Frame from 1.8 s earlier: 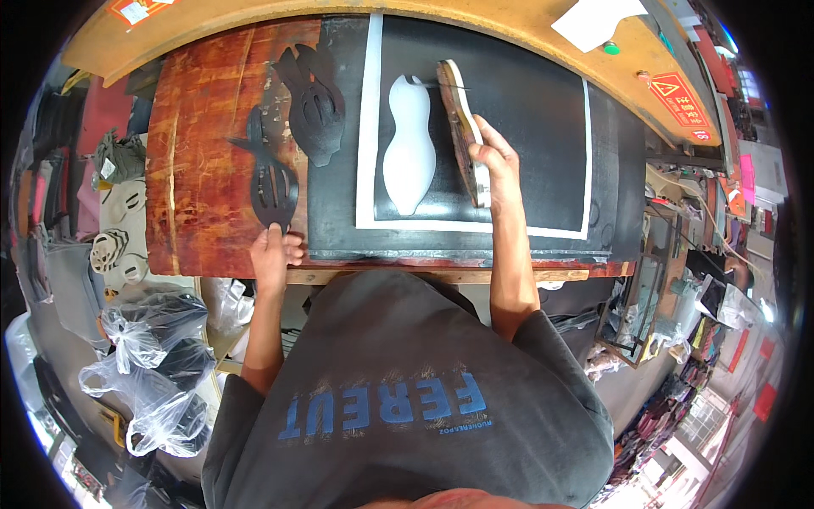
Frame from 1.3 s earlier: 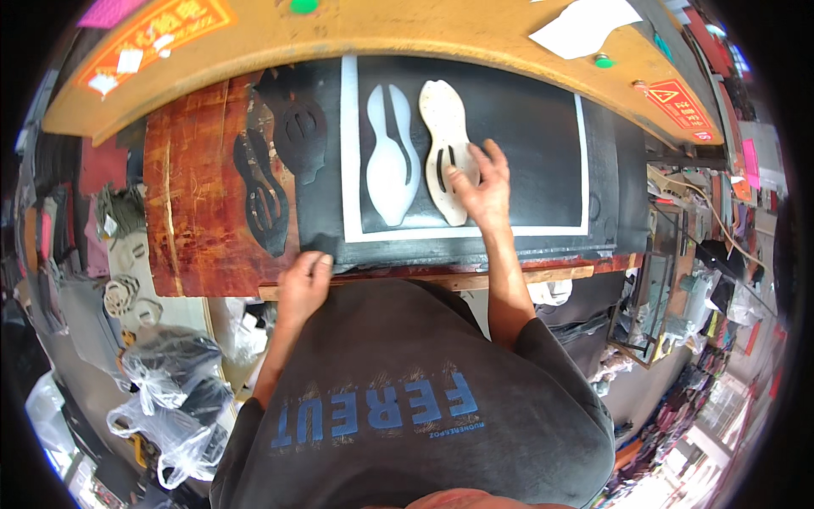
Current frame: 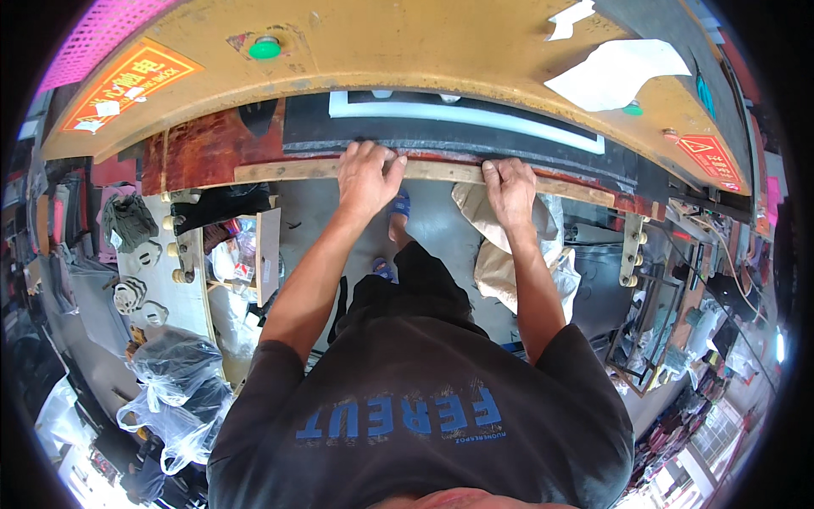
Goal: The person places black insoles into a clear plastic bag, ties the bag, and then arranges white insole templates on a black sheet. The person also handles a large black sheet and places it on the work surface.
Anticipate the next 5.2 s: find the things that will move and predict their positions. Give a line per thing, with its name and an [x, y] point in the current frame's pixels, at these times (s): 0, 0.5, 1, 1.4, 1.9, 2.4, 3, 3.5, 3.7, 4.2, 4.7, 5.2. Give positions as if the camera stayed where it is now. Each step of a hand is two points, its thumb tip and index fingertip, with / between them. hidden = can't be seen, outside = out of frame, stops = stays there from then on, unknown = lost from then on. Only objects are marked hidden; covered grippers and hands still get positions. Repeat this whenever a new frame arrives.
cream insole-shaped cutting die: [449, 97] [440, 154] [489, 220] [501, 223] [493, 178] [497, 111] [494, 133] [491, 154] [508, 208] [534, 232] [548, 243] [540, 179]
red wooden sliding press table: [407, 137] [397, 203] [397, 203] [397, 203] [428, 201] [440, 141] [448, 142] [426, 218] stops
black slotted insole piece: hidden hidden [473, 241] [256, 262] [259, 121] [259, 121] [259, 121] [259, 121] [259, 121] [259, 121] hidden hidden
black slotted insole piece: hidden hidden hidden hidden hidden hidden hidden hidden hidden [516, 257] [247, 270] [249, 232]
left hand: [401, 163]/[390, 163] [429, 247]/[416, 253] [479, 304]/[464, 290] [259, 308]/[276, 316] [344, 274]/[342, 272] [438, 174]/[433, 173] [444, 162]/[434, 165] [488, 241]/[478, 243] [480, 283]/[467, 286] [479, 283]/[470, 279] [247, 313]/[256, 322] [394, 269]/[390, 258]
right hand: [488, 166]/[491, 167] [417, 193]/[432, 153] [490, 247]/[487, 207] [495, 248]/[505, 210] [511, 204]/[535, 182] [584, 135]/[603, 122] [510, 166]/[510, 164] [467, 184]/[490, 145] [500, 226]/[512, 184] [544, 249]/[535, 205] [545, 256]/[552, 221] [535, 208]/[560, 185]

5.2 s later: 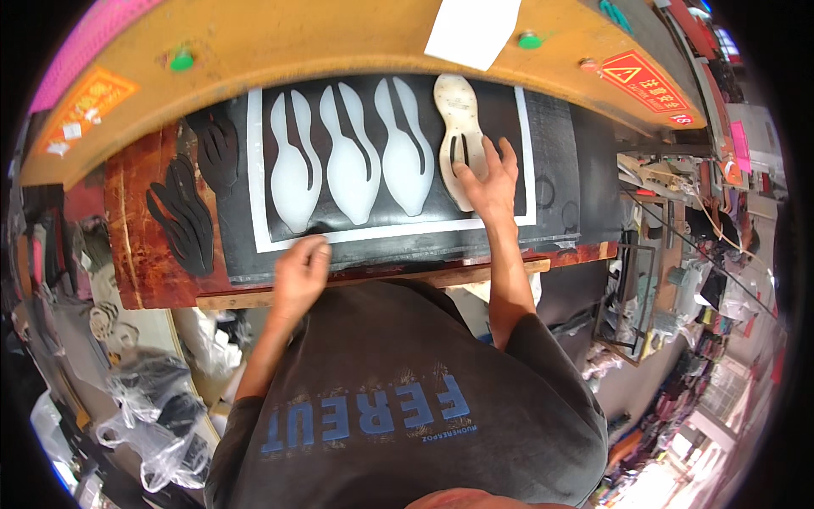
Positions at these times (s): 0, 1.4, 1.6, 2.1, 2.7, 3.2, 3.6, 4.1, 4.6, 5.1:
cream insole-shaped cutting die: [460, 140] [459, 102] [459, 131] [510, 202] [511, 197] [499, 132] [494, 107] [497, 93] stops
red wooden sliding press table: [369, 178] [372, 171] [373, 195] [373, 195] [373, 195] [373, 195] [382, 172] [386, 141] [374, 134] [379, 144]
black slotted insole piece: hidden hidden hidden [495, 220] [193, 281] [199, 284] stops
left hand: [323, 249]/[319, 240] [419, 185]/[408, 188] [457, 212]/[448, 212] [506, 277]/[490, 249] [200, 324]/[217, 336] [304, 242]/[303, 235] [351, 205]/[345, 207] [345, 145]/[336, 152] [341, 124]/[331, 132] [342, 159]/[334, 168]
right hand: [461, 170]/[485, 144] [454, 156]/[465, 143] [440, 164]/[454, 127] [517, 216]/[513, 184] [494, 230]/[508, 202] [482, 176]/[514, 148] [478, 132]/[513, 108] [490, 120]/[523, 104] [463, 127]/[468, 131] [467, 161]/[473, 169]

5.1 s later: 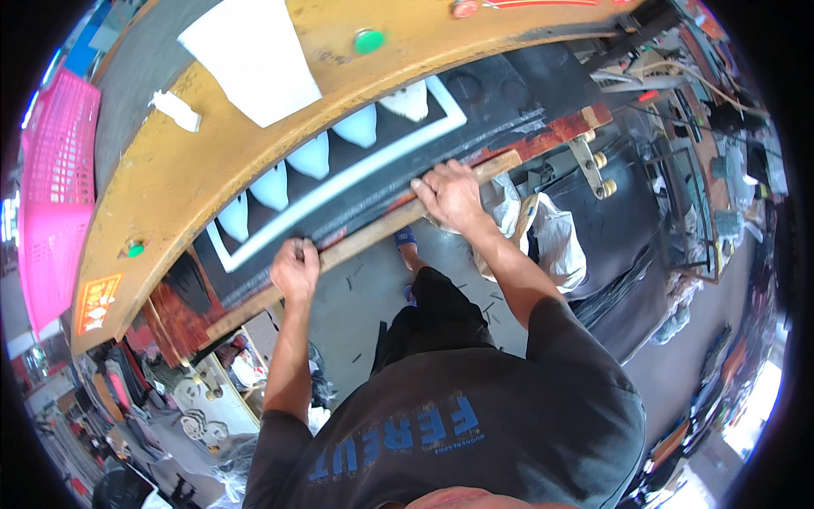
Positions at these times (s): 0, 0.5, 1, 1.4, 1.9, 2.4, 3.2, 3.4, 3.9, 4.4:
cream insole-shaped cutting die: [407, 101] [453, 164] [517, 189] [520, 186] [579, 204] [582, 201] [565, 206] stops
red wooden sliding press table: [362, 185] [390, 231] stops
black slotted insole piece: hidden hidden [497, 180] [450, 206] [458, 218] [455, 222] [452, 202] [420, 192] [421, 246] [431, 231]
left hand: [306, 242]/[305, 251] [469, 280]/[469, 262] [493, 304]/[481, 286] [467, 250]/[475, 257] [496, 266]/[487, 268] [499, 269]/[488, 275] [454, 230]/[465, 244] [428, 234]/[430, 235] [368, 306]/[359, 291] [447, 280]/[420, 250]
right hand: [417, 185]/[429, 187] [456, 204]/[454, 156] [525, 186]/[500, 170] [534, 182]/[506, 167] [604, 194]/[570, 187] [607, 192]/[573, 184] [500, 271]/[499, 243] [503, 268]/[499, 240] [526, 253]/[512, 231] [456, 232]/[458, 238]

